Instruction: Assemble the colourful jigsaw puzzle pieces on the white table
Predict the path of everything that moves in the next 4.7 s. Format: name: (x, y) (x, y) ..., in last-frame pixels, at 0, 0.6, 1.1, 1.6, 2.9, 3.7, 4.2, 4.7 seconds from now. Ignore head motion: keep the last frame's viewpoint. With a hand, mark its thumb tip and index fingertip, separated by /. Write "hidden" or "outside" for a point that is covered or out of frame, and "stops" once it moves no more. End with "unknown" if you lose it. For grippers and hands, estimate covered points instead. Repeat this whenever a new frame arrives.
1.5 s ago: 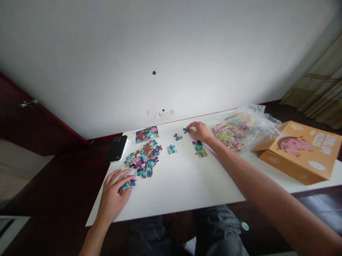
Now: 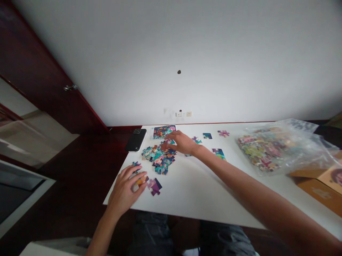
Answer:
orange and yellow puzzle piece: (142, 181) (146, 172) stops
purple puzzle piece: (154, 186) (158, 184) (162, 179) stops
reddish brown puzzle piece: (165, 146) (167, 145) (181, 167) stops
red and teal puzzle piece: hidden hidden (170, 143) (170, 144) (184, 132) stops
navy and pink puzzle piece: hidden hidden hidden hidden hidden (162, 143) (187, 128) (208, 142)
left hand: (145, 182)/(147, 174) (159, 196)/(163, 183) (155, 179)/(158, 170) (161, 161)/(161, 150) (155, 137)/(157, 136) (159, 140)/(161, 139) (160, 133)/(161, 133) (178, 139)/(179, 140)
right hand: (167, 146)/(164, 141) (170, 147)/(168, 145) (177, 160)/(172, 155) (168, 150)/(165, 144) (165, 149)/(163, 144) (164, 148)/(164, 148) (190, 128)/(188, 127) (215, 134)/(213, 133)

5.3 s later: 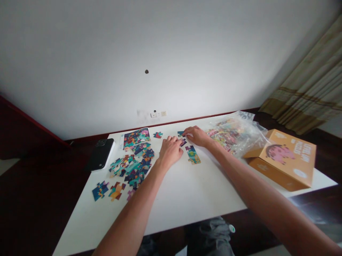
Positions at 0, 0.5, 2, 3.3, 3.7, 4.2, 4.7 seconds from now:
left hand: (179, 148)/(183, 143) (175, 145)/(176, 139) (181, 147)/(185, 141) (175, 146)/(178, 141) (175, 144)/(178, 139) (192, 156)/(192, 156) (197, 165)/(197, 158)
right hand: (188, 135)/(182, 136) (181, 144)/(182, 137) (185, 141)/(183, 137) (189, 136)/(187, 135) (189, 141)/(183, 135) (192, 134)/(185, 134) (198, 132)/(191, 126)

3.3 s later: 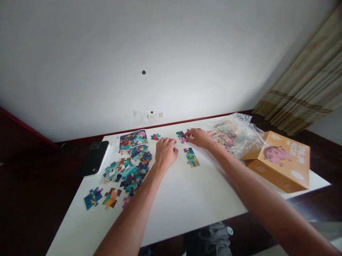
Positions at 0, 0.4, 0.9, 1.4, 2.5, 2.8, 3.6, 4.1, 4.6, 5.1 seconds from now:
pink puzzle piece: hidden hidden hidden (191, 131) (185, 142) (180, 144) (179, 143) (181, 142) (182, 142) (179, 141)
joined green and yellow puzzle pieces: (191, 157) (191, 157) (192, 157) (194, 159) (194, 164) stops
left hand: (174, 148)/(176, 143) (174, 147)/(176, 141) (191, 158)/(191, 159) (197, 168)/(196, 160) (194, 168)/(194, 163) (190, 162)/(191, 160) (181, 155)/(182, 148) (183, 155)/(182, 146) (179, 152)/(180, 144) (193, 164)/(190, 161)
right hand: (188, 138)/(185, 136) (188, 143)/(181, 137) (190, 136)/(183, 136) (196, 133)/(189, 127) (187, 138)/(183, 138) (182, 140)/(177, 138) (186, 141)/(181, 139) (186, 141)/(181, 140) (185, 142)/(181, 140) (187, 139)/(183, 137)

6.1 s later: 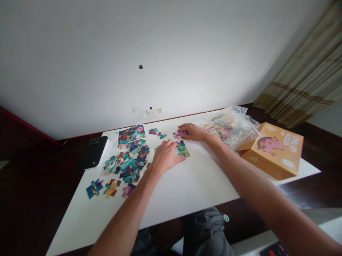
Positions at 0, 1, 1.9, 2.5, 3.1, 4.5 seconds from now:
purple puzzle piece: (128, 191) (128, 191) (128, 191) (128, 191) (128, 191) (176, 141)
joined green and yellow puzzle pieces: (183, 149) (192, 155) (198, 158) stops
left hand: (184, 157)/(179, 146) (195, 166)/(189, 151) (201, 167)/(198, 157) (157, 186)/(161, 178) (105, 202)/(103, 188) (175, 146)/(173, 138)
right hand: (181, 137)/(177, 133) (181, 134)/(178, 133) (180, 131)/(178, 130) (180, 132)/(178, 130) (180, 130)/(178, 129) (191, 162)/(189, 157)

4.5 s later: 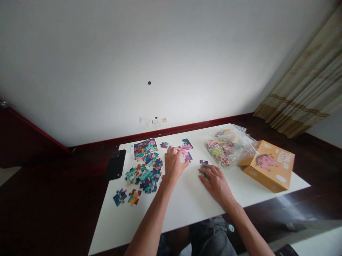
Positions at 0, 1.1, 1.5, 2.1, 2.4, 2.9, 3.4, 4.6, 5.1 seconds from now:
purple puzzle piece: (186, 156) (192, 150) stops
left hand: (186, 160)/(184, 153) (184, 152)/(185, 148) (183, 154)/(186, 149) (183, 154)/(185, 149) (185, 152)/(188, 147) (143, 187)/(142, 178) (125, 197)/(116, 191) (149, 203)/(152, 194) (160, 189)/(154, 173)
right hand: (200, 175)/(198, 170) (194, 150)/(191, 147) (194, 150)/(191, 149) (192, 149)/(191, 147) (192, 148)/(191, 147) (192, 148)/(192, 149) (194, 147)/(193, 148) stops

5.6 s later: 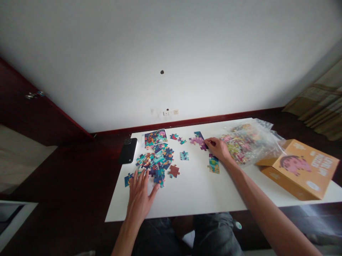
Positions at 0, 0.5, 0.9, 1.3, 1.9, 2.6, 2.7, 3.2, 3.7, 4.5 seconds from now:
turquoise and pink puzzle piece: hidden hidden hidden (154, 141) (200, 140) (198, 147) (198, 147) (197, 148) (197, 148) (195, 145)
left hand: (155, 183)/(149, 169) (147, 146)/(146, 142) (148, 147)/(148, 145) (156, 142)/(153, 135) (201, 148)/(198, 137) (194, 151)/(196, 148) (193, 151)/(194, 147) (197, 154)/(200, 150) (196, 152)/(197, 147) (193, 147)/(194, 142)
right hand: (206, 142)/(205, 143) (207, 142)/(205, 143) (206, 142)/(204, 143) (206, 141)/(204, 143) (203, 143)/(201, 135) (202, 145)/(199, 139) (204, 143)/(202, 139) (207, 144)/(203, 142) stops

